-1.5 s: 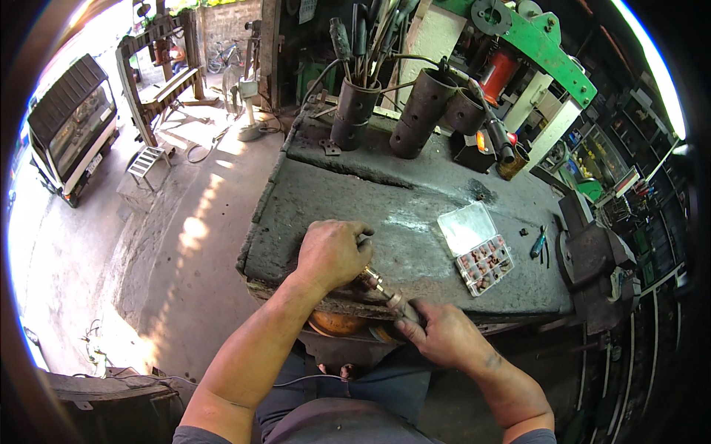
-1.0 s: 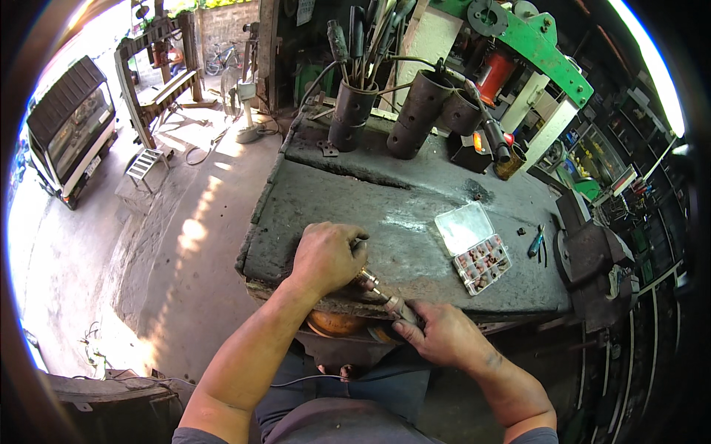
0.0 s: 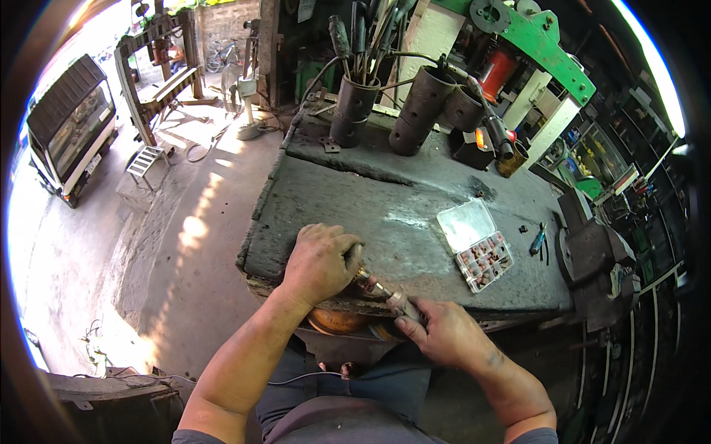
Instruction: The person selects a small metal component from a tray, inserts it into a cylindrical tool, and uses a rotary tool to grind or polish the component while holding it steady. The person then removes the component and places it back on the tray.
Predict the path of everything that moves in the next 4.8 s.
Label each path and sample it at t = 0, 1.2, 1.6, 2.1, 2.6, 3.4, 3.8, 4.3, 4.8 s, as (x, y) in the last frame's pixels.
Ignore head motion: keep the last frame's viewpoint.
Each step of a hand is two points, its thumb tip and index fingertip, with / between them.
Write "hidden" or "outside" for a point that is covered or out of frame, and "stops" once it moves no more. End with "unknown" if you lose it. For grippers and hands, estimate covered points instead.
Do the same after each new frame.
left hand: (355, 249)/(357, 244) (351, 258)/(350, 251) (352, 260)/(350, 251) (351, 261)/(349, 252) (353, 256)/(348, 254) (356, 249)/(348, 252) (360, 245)/(350, 248) (366, 240)/(352, 244) (366, 238)/(353, 243)

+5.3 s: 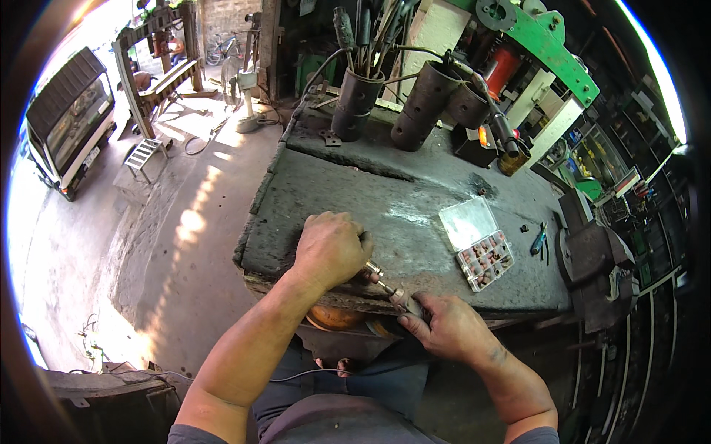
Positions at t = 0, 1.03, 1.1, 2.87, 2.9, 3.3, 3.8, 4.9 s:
grey rotary grinder: (411, 305) (416, 298) (414, 301) (421, 317) (420, 318) (424, 306) stops
left hand: (365, 237)/(352, 241) (374, 233)/(362, 221) (374, 233)/(361, 222) (378, 240)/(359, 234) (377, 243)/(358, 237) (381, 246)/(367, 234) stops

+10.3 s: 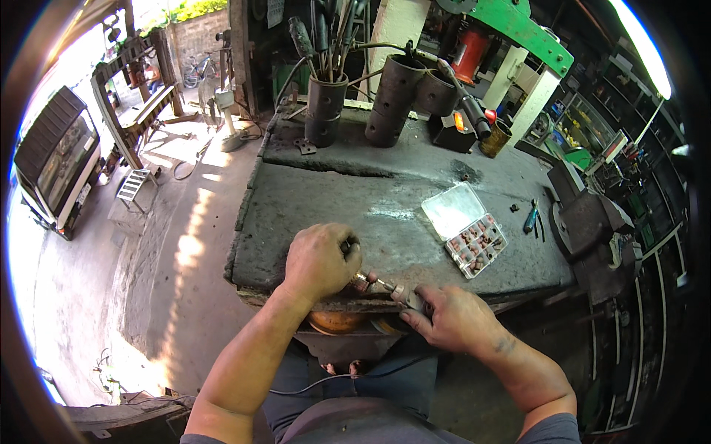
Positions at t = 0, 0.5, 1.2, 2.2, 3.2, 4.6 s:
cylindrical metal part with brass end: (359, 281) (357, 282) (363, 272) (368, 270) stops
left hand: (355, 249)/(349, 244) (354, 250)/(349, 246) (363, 244)/(355, 228) (367, 243)/(353, 234) stops

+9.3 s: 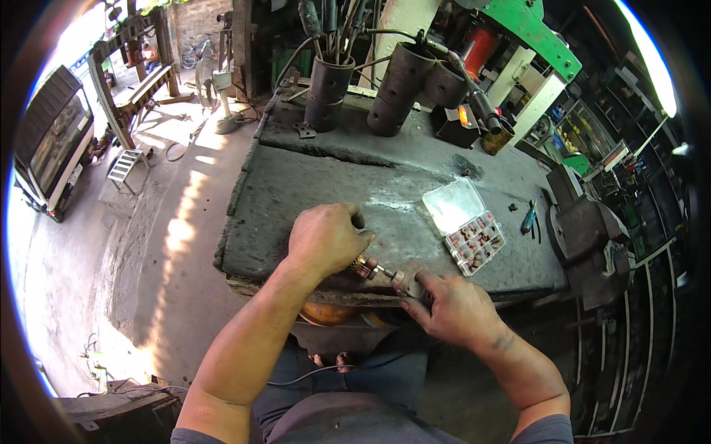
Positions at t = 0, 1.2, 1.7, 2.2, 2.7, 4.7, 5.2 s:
grey rotary grinder: (413, 289) (413, 292) (406, 302) stops
cylindrical metal part with brass end: (362, 266) (358, 270) (357, 273) (355, 274) stops
left hand: (370, 239)/(353, 228) (361, 240)/(350, 234) (355, 243)/(348, 238) (353, 243)/(348, 238) (352, 244)/(348, 238) (346, 250)/(345, 246) (345, 252)/(345, 248)
right hand: (403, 309)/(425, 291) (402, 313)/(425, 298) (398, 317)/(420, 303) (401, 316)/(419, 298) (400, 315)/(419, 301) stops

